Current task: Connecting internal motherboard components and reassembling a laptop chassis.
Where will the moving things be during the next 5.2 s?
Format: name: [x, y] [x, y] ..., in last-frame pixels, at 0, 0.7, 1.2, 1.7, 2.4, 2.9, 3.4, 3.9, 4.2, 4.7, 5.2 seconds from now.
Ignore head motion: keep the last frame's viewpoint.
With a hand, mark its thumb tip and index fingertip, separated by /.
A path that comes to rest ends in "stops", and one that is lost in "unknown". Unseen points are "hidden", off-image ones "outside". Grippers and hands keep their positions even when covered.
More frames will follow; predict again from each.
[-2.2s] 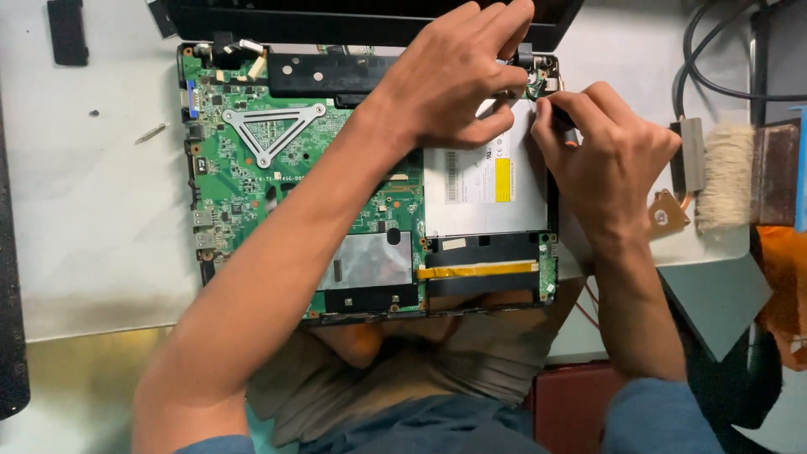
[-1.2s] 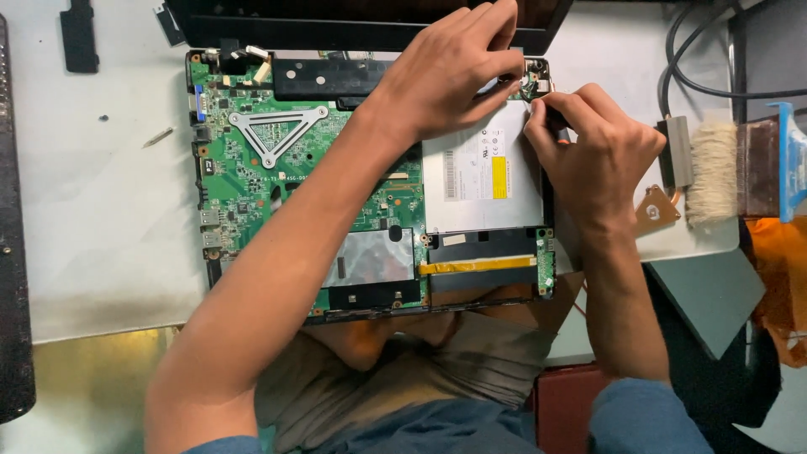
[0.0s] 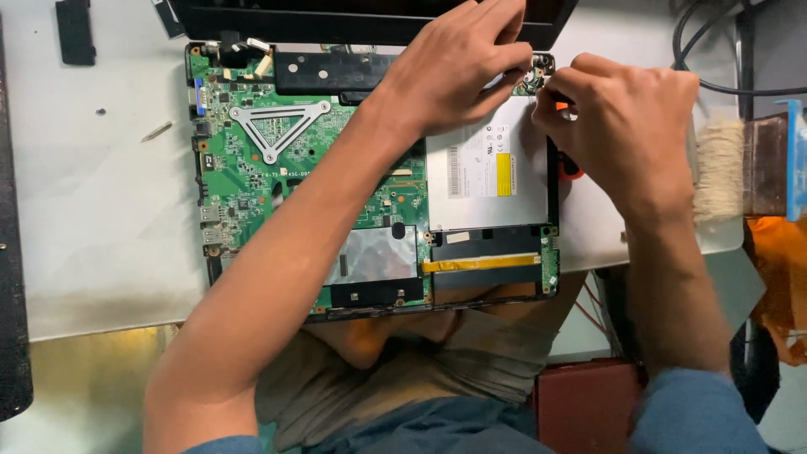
black curved tweezers: [562, 107] [587, 72] [583, 75] [563, 96] [558, 105] [562, 109] [566, 113] [570, 117] [581, 96] [575, 80] [572, 85]
right hand: [548, 95]/[560, 96] [556, 75]/[565, 62] [547, 73]/[557, 69] [540, 77]/[545, 76] [535, 82]/[547, 94] [530, 96]/[543, 107] [524, 105]/[533, 107] [545, 100]/[556, 101] [546, 99]/[550, 98] [542, 93]/[547, 88] [543, 94]/[547, 87]

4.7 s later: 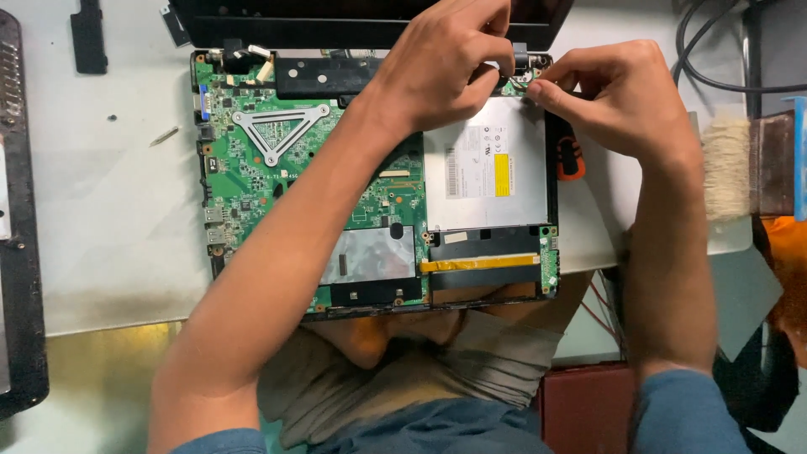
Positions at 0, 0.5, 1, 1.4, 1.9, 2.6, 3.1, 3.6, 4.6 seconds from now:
black curved tweezers: [566, 82] [563, 86] [566, 108] [564, 107] [553, 117] [553, 119] [547, 119] [541, 116] [574, 96]
left hand: [490, 65]/[493, 76] [489, 65]/[496, 73] [485, 66]/[499, 62] [486, 67]/[498, 64] [485, 67]/[499, 62] [483, 66]/[497, 63] [485, 68]/[501, 66] [487, 72]/[498, 68] [485, 65]/[503, 59]
right hand: [534, 95]/[539, 90] [535, 96]/[539, 89] [528, 100]/[535, 102] [528, 100]/[537, 110] [525, 100]/[539, 112] [529, 101]/[545, 113] [524, 107]/[538, 115] [528, 110]/[534, 111] [546, 93]/[545, 85]

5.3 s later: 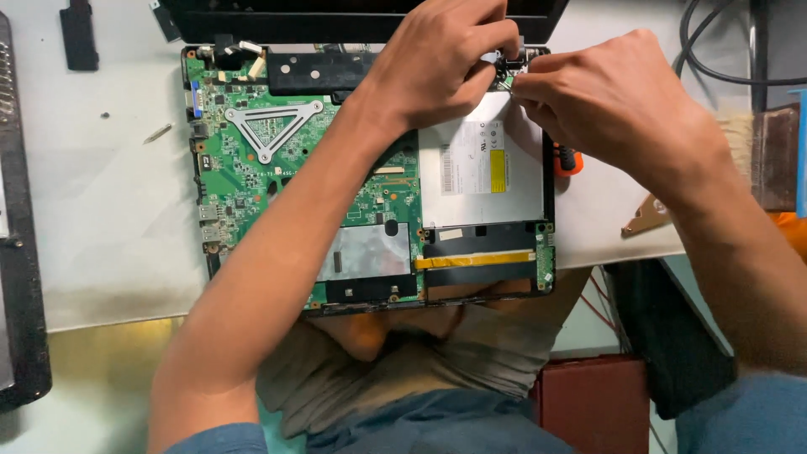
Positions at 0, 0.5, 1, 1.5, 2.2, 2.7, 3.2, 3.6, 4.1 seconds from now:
black curved tweezers: [617, 57] [659, 31] [657, 32] [639, 53] [612, 40] outside [412, 17] [320, 72] [325, 90]
display cable with white connector: [250, 49] [250, 49] [250, 49] [250, 49] [250, 49] [250, 49] [250, 49] [250, 49] [261, 66]
left hand: [483, 60]/[499, 55] [494, 73]/[520, 68] [492, 87]/[516, 67] [498, 148]/[518, 87] [313, 278]/[283, 207] [263, 214]/[233, 153] outside [238, 38]/[226, 39] [247, 79]/[240, 65]
right hand: [538, 91]/[545, 102] [641, 4]/[642, 7] [641, 7]/[639, 18] [621, 33]/[627, 37] [591, 50]/[606, 26] outside [398, 16]/outside [311, 78]/[281, 61] [306, 103]/[276, 69]

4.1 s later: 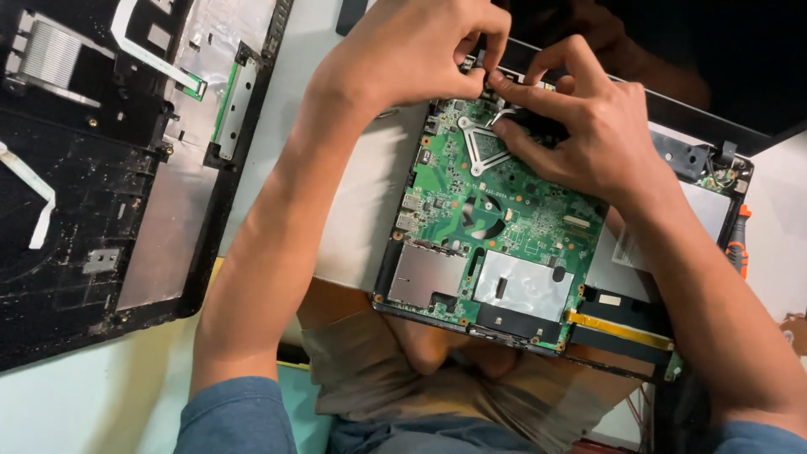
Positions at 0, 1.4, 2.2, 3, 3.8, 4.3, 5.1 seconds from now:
black curved tweezers: [530, 120] [532, 105] [532, 107] [524, 109] [531, 101] [530, 109] [538, 90]
left hand: [473, 83]/[479, 71] [474, 85]/[476, 82] [473, 86]/[471, 84] [476, 79]/[473, 80] [487, 65]/[480, 65] [476, 75]/[484, 68] [469, 64]/[483, 56]
right hand: [502, 123]/[498, 85] [511, 128]/[515, 71] [510, 126]/[515, 66] [507, 128]/[507, 64] [516, 110]/[514, 60] [519, 111]/[513, 60] [537, 104]/[515, 52]

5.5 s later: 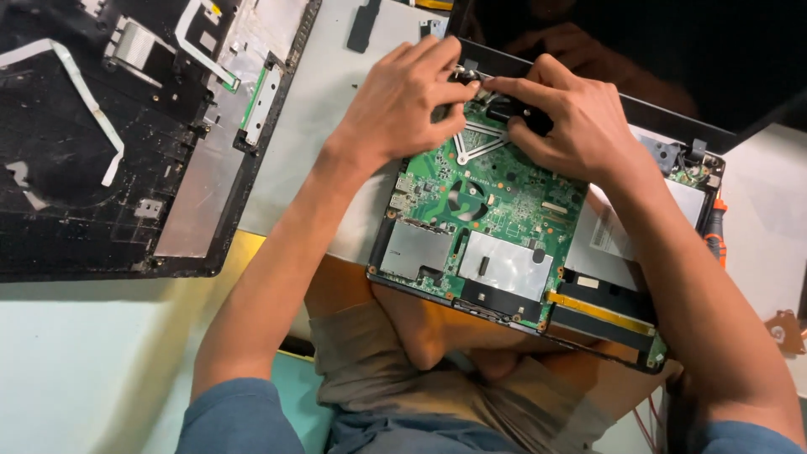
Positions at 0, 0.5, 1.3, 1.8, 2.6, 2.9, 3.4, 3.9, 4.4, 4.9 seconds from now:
black curved tweezers: [523, 111] [521, 108] [520, 106] [518, 102] [520, 96] [521, 96] [522, 114] [526, 84] [526, 96] [524, 95]
left hand: [459, 102]/[468, 90] [469, 96]/[465, 94] [474, 92]/[468, 94] [473, 93]/[468, 94] [478, 103]/[470, 96] [481, 99]/[471, 93] [464, 78]/[468, 72] [468, 89]/[465, 85] [460, 90]/[471, 88] [457, 95]/[475, 90]
right hand: [517, 124]/[493, 80] [516, 133]/[494, 84] [525, 128]/[497, 86] [519, 127]/[502, 83] [509, 106]/[500, 78] [508, 109]/[497, 81] [510, 108]/[493, 56] [526, 90]/[524, 75] [515, 101]/[511, 78] [514, 102]/[510, 77]

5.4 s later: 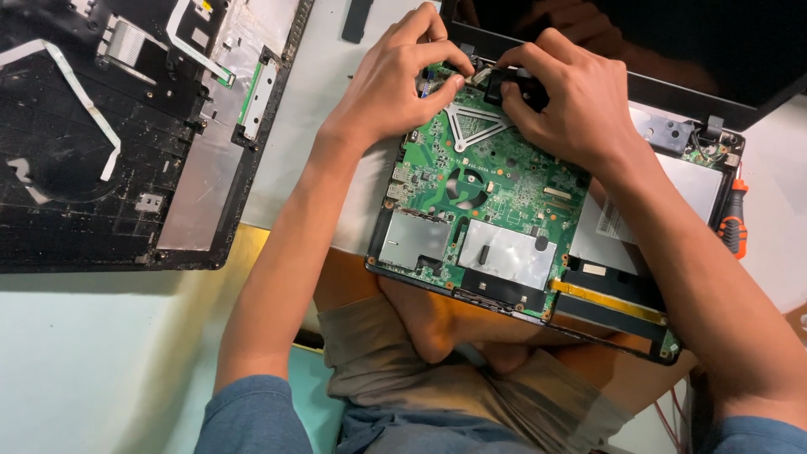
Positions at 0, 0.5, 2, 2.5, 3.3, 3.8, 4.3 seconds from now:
left hand: [459, 81]/[461, 74] [459, 82]/[464, 75] [464, 81]/[458, 76] [446, 58]/[444, 49] [453, 66]/[450, 62] [462, 76]/[454, 72] [460, 79]/[459, 75]
right hand: [512, 86]/[508, 59] [512, 86]/[509, 61] [511, 87]/[508, 60] [516, 81]/[514, 54] [505, 63]/[496, 47] [509, 69]/[494, 61] [503, 70]/[497, 59]

